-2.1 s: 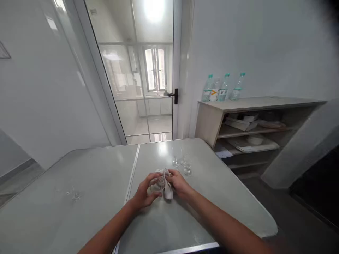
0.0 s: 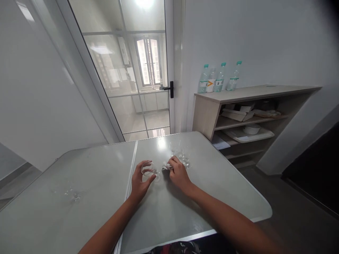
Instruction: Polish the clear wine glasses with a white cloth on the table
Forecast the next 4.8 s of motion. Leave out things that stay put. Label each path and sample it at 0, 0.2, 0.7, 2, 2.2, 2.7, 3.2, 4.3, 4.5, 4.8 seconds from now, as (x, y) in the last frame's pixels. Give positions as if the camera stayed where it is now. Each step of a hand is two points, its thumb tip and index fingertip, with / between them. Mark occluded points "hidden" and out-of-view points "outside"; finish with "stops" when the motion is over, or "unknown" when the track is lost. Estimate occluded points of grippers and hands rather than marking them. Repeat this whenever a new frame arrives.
white cloth: (167, 169) (174, 200) (173, 207) (167, 198) (164, 197) (160, 193) (147, 186) (163, 174) (162, 175) (159, 176)
clear wine glass: (150, 174) (149, 171) (154, 170) (175, 160) (175, 160) (175, 160) (175, 160) hidden hidden hidden
clear wine glass: (71, 195) (71, 195) (71, 195) (71, 195) (71, 195) (75, 187) (78, 180) (144, 166) (146, 172) (150, 178)
left hand: (155, 174)/(148, 162) (153, 170)/(147, 161) (158, 173)/(152, 160) (144, 165)/(140, 157) (111, 160)/(107, 155) (81, 165)/(69, 168) (89, 172)/(73, 170) (145, 169)/(142, 157) (151, 177)/(148, 163) (153, 186)/(152, 172)
right hand: (174, 170)/(167, 170) (165, 183)/(159, 181) (162, 195)/(156, 182) (161, 180)/(159, 179) (160, 190)/(154, 179) (163, 184)/(154, 181) (158, 177)/(153, 178) (164, 168)/(164, 166) (165, 168)/(165, 163) (160, 187)/(152, 171)

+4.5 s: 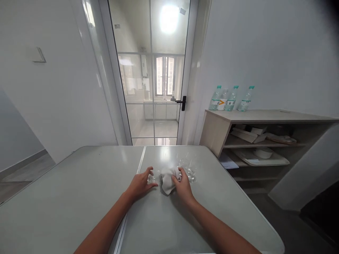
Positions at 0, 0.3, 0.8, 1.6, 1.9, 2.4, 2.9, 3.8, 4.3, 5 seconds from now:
white cloth: (168, 183) (165, 183) (161, 190) (164, 187) (162, 188) (162, 187) (161, 186) (166, 182) (164, 185) (162, 188)
clear wine glass: (153, 178) (156, 184) (158, 190) (160, 186) (157, 190) (156, 189) (157, 187) (160, 183) (160, 185) (159, 188)
left hand: (156, 183)/(155, 169) (157, 193)/(158, 178) (158, 197)/(162, 181) (160, 193)/(160, 180) (158, 198)/(161, 186) (158, 194)/(161, 183) (159, 192)/(160, 179) (160, 189)/(159, 175) (160, 192)/(161, 178) (160, 194)/(160, 180)
right hand: (171, 177)/(172, 172) (166, 195)/(159, 177) (166, 196)/(160, 173) (167, 193)/(162, 170) (172, 206)/(154, 188) (171, 202)/(155, 187) (170, 197)/(157, 178) (174, 189)/(166, 170) (171, 191)/(164, 169) (171, 195)/(160, 176)

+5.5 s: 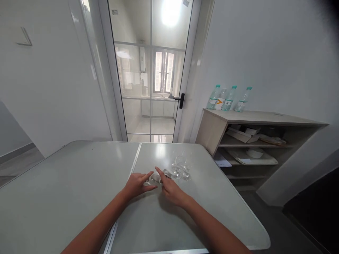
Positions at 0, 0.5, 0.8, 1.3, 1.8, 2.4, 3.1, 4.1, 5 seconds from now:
white cloth: (160, 179) (160, 178) (165, 170) (150, 180) (163, 179) (163, 174) (167, 179) (168, 171) (165, 167)
clear wine glass: (154, 180) (153, 179) (154, 182) (155, 184) (155, 186) (155, 176) (160, 185) (155, 183) (157, 176)
left hand: (155, 186)/(153, 173) (153, 187)/(152, 173) (153, 189)/(154, 177) (148, 183)/(146, 184) (154, 192)/(157, 178) (154, 179)/(154, 173) (157, 194)/(157, 181) (155, 185)/(156, 183) (156, 178)/(150, 181)
right hand: (164, 190)/(155, 170) (162, 180)/(159, 170) (165, 183)/(158, 172) (157, 195)/(147, 193) (167, 176)/(161, 171) (162, 185)/(156, 175) (165, 174)/(162, 177) (160, 184)/(154, 178) (163, 182)/(157, 171)

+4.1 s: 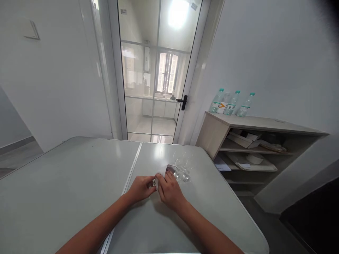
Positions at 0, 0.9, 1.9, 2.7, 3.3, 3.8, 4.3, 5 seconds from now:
white cloth: (168, 171) (166, 168) (152, 181) (156, 186) (157, 183) (157, 181) (156, 187) (155, 190)
clear wine glass: (155, 183) (157, 175) (154, 167) (153, 170) (150, 172) stops
left hand: (155, 185)/(156, 183) (156, 177)/(150, 180) (152, 170)/(152, 162) (154, 173)/(153, 162) (153, 174)/(149, 162) (154, 175)/(150, 163) stops
right hand: (160, 184)/(154, 178) (164, 183)/(158, 171) (161, 176)/(158, 169) (158, 180)/(157, 176) (157, 184)/(161, 183) stops

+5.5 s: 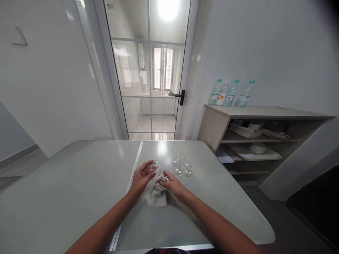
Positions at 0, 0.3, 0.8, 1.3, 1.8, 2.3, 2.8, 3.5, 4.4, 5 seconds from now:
white cloth: (157, 192) (157, 183) (157, 186) (161, 174) (166, 181) (163, 189) (165, 176) (162, 188) (167, 190) (166, 193)
clear wine glass: (154, 170) (154, 170) (153, 170) (152, 169) (161, 179) (162, 180) (159, 178) (162, 182) stops
left hand: (155, 172)/(153, 162) (156, 172)/(152, 162) (155, 172)/(152, 160) (151, 173)/(147, 160) (159, 187)/(161, 171) (159, 187)/(162, 175) (157, 185)/(158, 172) (158, 187)/(163, 179) (159, 187)/(162, 177) (159, 186)/(162, 176)
right hand: (160, 182)/(162, 181) (160, 182)/(164, 180) (159, 182)/(163, 180) (167, 168)/(168, 167) (161, 179)/(162, 176) (163, 179)/(165, 177) (164, 176)/(163, 172) (164, 182)/(163, 176) (162, 179)/(163, 179) (162, 181)/(162, 182)

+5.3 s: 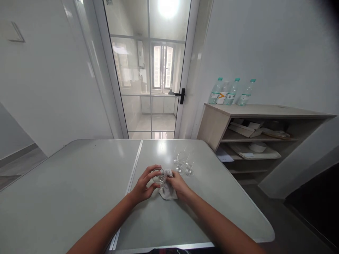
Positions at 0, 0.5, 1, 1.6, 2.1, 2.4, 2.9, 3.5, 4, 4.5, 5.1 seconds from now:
white cloth: (168, 188) (167, 189) (160, 180) (163, 176) (160, 186) (166, 170) (159, 183) (162, 176) (166, 177) (164, 191) (163, 212)
clear wine glass: (160, 177) (160, 175) (159, 173) (156, 171) (156, 169) (158, 172) (153, 168) (148, 164) (156, 172) (153, 168) (164, 161)
left hand: (158, 184)/(160, 173) (157, 183)/(157, 170) (155, 176)/(155, 159) (154, 174)/(151, 157) (154, 172)/(155, 159) (157, 174)/(157, 161) (151, 172)/(152, 158) (150, 170)/(146, 156) (156, 180)/(154, 164) (155, 174)/(151, 160) (167, 163)/(164, 153)
right hand: (162, 178)/(162, 176) (162, 180)/(162, 179) (164, 174)/(160, 173) (164, 174)/(163, 175) (162, 177)/(160, 179) (165, 170)/(161, 169) (161, 178)/(162, 179) (168, 169)/(163, 173) (162, 177)/(162, 174) unknown

